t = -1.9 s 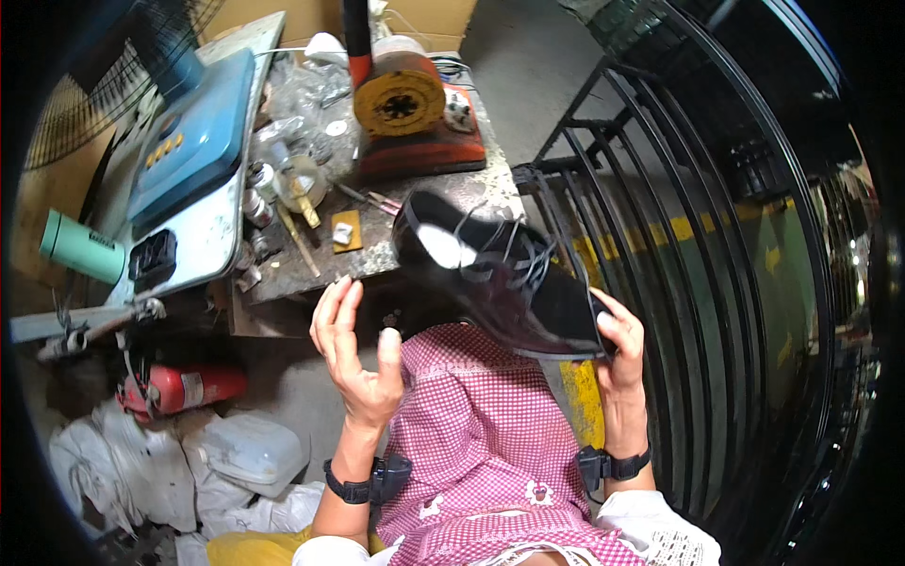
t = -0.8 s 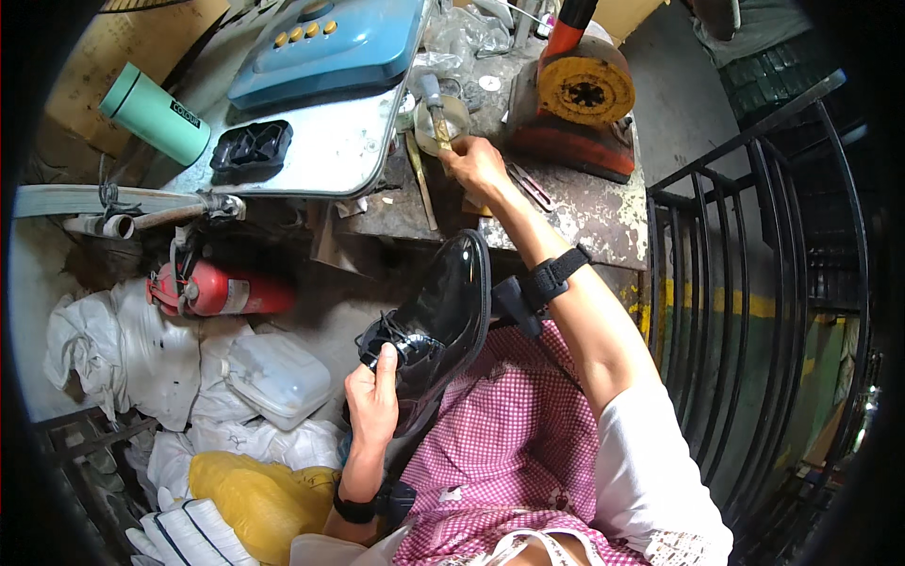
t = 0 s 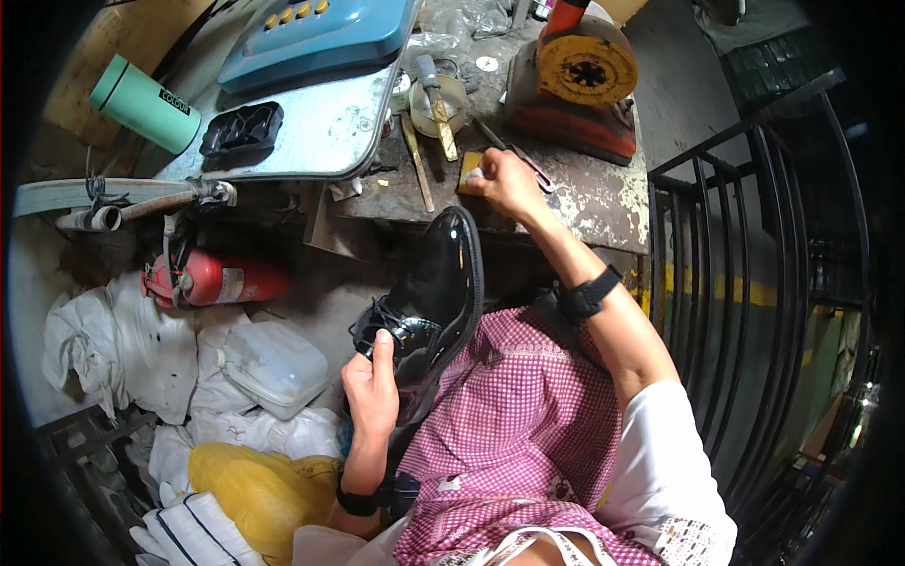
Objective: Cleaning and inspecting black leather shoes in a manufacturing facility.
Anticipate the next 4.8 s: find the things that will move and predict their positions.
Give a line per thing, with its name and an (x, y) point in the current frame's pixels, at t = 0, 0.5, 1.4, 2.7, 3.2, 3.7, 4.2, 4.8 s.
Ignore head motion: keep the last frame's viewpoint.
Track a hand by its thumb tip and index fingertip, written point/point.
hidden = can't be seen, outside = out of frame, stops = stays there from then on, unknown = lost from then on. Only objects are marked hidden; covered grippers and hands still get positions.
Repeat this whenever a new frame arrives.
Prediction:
black patent leather lace-up shoe: (427, 311) (525, 345) (558, 353) (562, 351) (554, 357) (341, 336) (337, 330) (435, 346)
small white cloth wad: (475, 175) (583, 335) (623, 339) (599, 366) (628, 322) (515, 183) (486, 179) hidden
left hand: (380, 334)/(399, 349) (527, 391)/(517, 403) (536, 353)/(571, 348) (533, 350)/(567, 347) (515, 343)/(561, 335) (374, 340)/(370, 323) (383, 375)/(381, 380) (451, 422)/(453, 407)
right hand: (470, 181)/(486, 171) (587, 339)/(590, 326) (626, 342)/(636, 339) (605, 367)/(613, 364) (628, 333)/(638, 325) (520, 184)/(519, 178) (487, 175)/(505, 147) (530, 426)/(565, 314)

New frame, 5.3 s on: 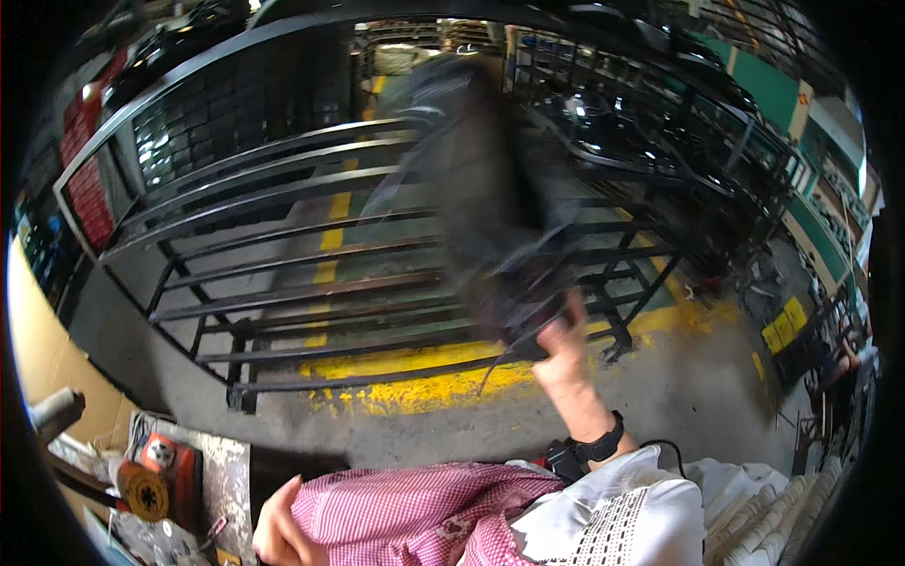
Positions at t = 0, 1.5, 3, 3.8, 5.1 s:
black patent leather lace-up shoe: hidden (635, 140) (166, 416) (104, 405) (109, 384)
left hand: (283, 500)/(284, 485) (359, 454)/(356, 454) (307, 527)/(300, 520) stops
right hand: (543, 327)/(549, 262) (659, 149)/(662, 162) (192, 411)/(181, 373) (113, 396)/(106, 359) (125, 373)/(123, 388)

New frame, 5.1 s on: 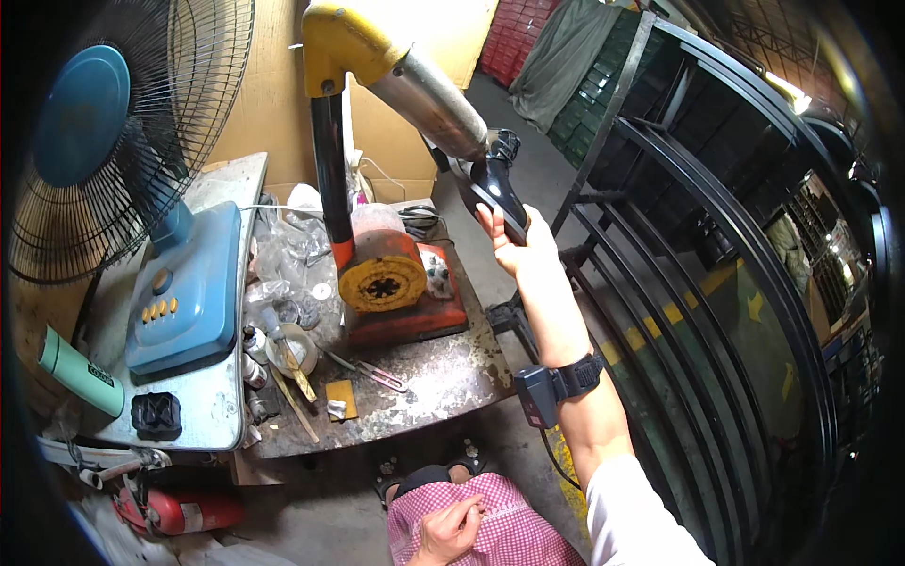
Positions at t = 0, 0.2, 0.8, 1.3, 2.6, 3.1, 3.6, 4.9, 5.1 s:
black patent leather lace-up shoe: (492, 181) (492, 189) (550, 374) (545, 470) (380, 544) (392, 554) outside (531, 504) (552, 511)
small white cloth wad: (337, 409) (337, 409) (337, 409) (337, 409) (342, 504) (343, 524) (337, 390) stops
left hand: (473, 505)/(480, 497) (472, 506)/(477, 498) (472, 502)/(475, 491) (508, 496)/(446, 439) (333, 533)/(296, 508) (344, 539)/(302, 512) outside/(218, 538) (442, 492)/(486, 474) (477, 482)/(512, 473)
right hand: (524, 204)/(502, 205) (525, 216)/(506, 217) (615, 418)/(598, 426) (628, 466)/(604, 477) (346, 503)/(347, 495) (354, 514)/(355, 505) (339, 388)/(345, 380) (597, 486)/(596, 444) (611, 503)/(612, 464)

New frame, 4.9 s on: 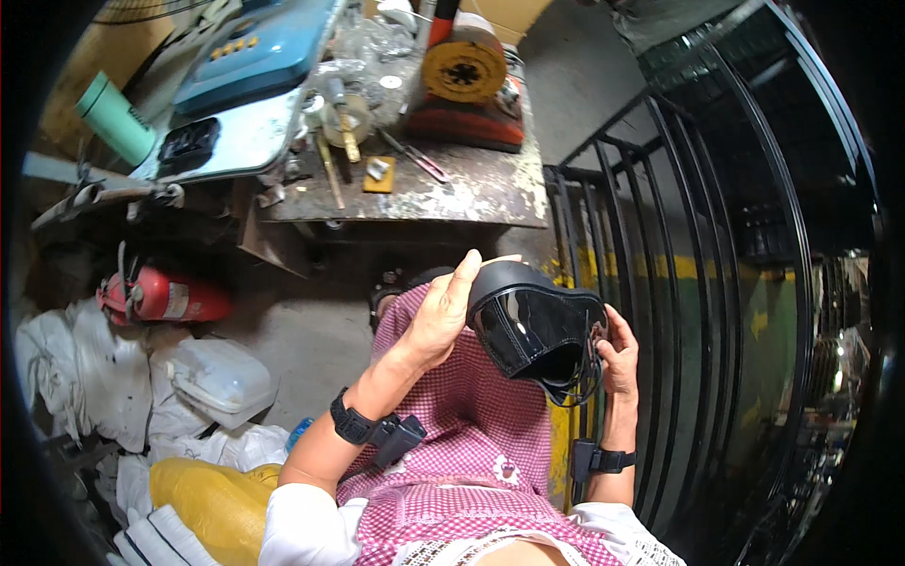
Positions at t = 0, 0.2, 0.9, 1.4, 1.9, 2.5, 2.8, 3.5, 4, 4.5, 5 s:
black patent leather lace-up shoe: (537, 325) (552, 345) (537, 356) outside outside hidden hidden hidden hidden hidden hidden
black patent leather lace-up shoe: hidden hidden hidden hidden (750, 539) (752, 537) (752, 551) (634, 297) (566, 253) (552, 242) (574, 193)
left hand: (471, 253)/(513, 262) (503, 264)/(534, 277) (466, 261)/(482, 264) (491, 260)/(492, 262) (488, 250)/(487, 253) (487, 255)/(489, 260) (488, 263)/(490, 266) (498, 287)/(499, 288) (516, 274)/(521, 263) (463, 251)/(479, 255) (483, 285)/(489, 277)
right hand: (596, 344)/(605, 307) (602, 371)/(612, 335) (595, 408)/(620, 371) outside outside (745, 564)/(733, 552) outside/(712, 563) (648, 384)/(632, 368) (603, 339)/(582, 318) (566, 324)/(617, 298) (609, 237)/(644, 203)

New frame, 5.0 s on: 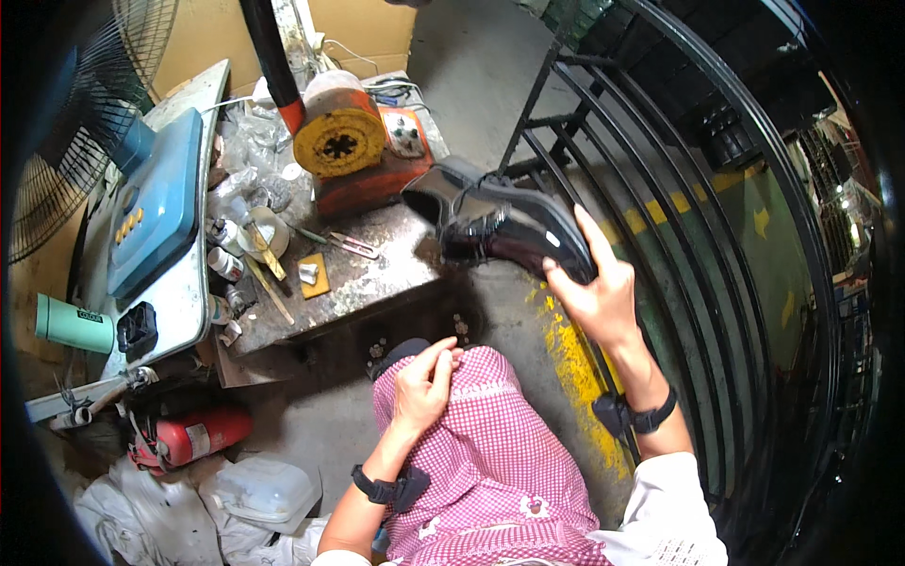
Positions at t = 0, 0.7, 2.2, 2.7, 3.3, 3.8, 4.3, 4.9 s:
black patent leather lace-up shoe: (502, 224) (454, 41) (566, 372) (553, 368) (520, 320) (524, 250) (501, 117) (478, 82)
left hand: (446, 355)/(451, 341) (454, 358)/(456, 348) (494, 367)/(523, 367) (493, 365)/(515, 349) (471, 324)/(486, 309) (436, 311)/(455, 293) (431, 328)/(461, 319) (434, 329)/(463, 321)
right hand: (552, 265)/(581, 207) (476, 50)/(507, 18) (614, 382)/(593, 347) (609, 378)/(594, 341) (540, 352)/(535, 336) (545, 230)/(545, 219) (503, 73)/(506, 67) (478, 30)/(484, 34)

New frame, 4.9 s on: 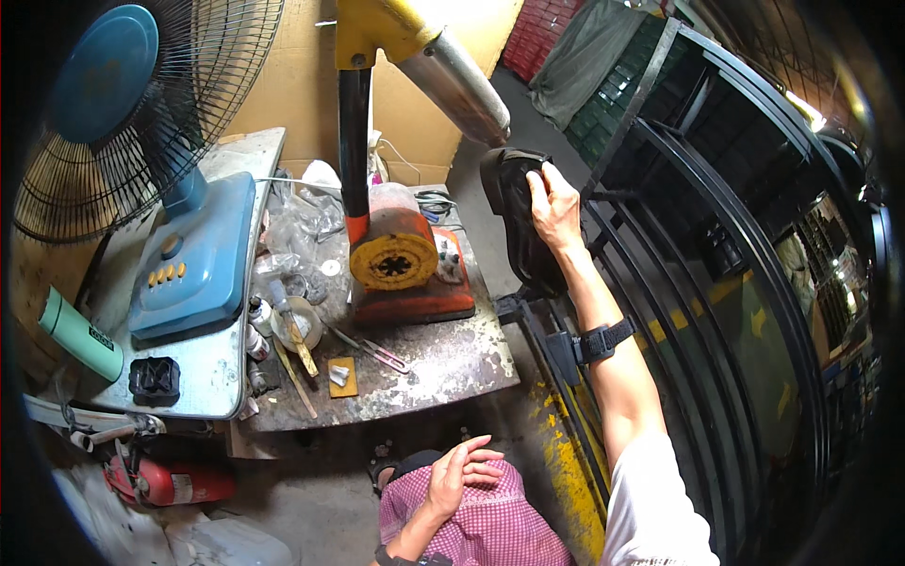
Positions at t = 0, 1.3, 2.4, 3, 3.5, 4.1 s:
black patent leather lace-up shoe: (523, 219) (513, 512) (498, 510) (537, 522) (515, 485) (392, 492)
left hand: (459, 445)/(484, 439) (472, 479)/(502, 476) (471, 482)/(494, 483) (493, 489)/(517, 486) (463, 460)/(476, 439) (279, 464)/(314, 449)
right hand: (535, 173)/(538, 176) (502, 546)/(501, 527) (483, 516)/(481, 507) (536, 529)/(529, 514) (650, 461)/(627, 441) (521, 413)/(510, 396)

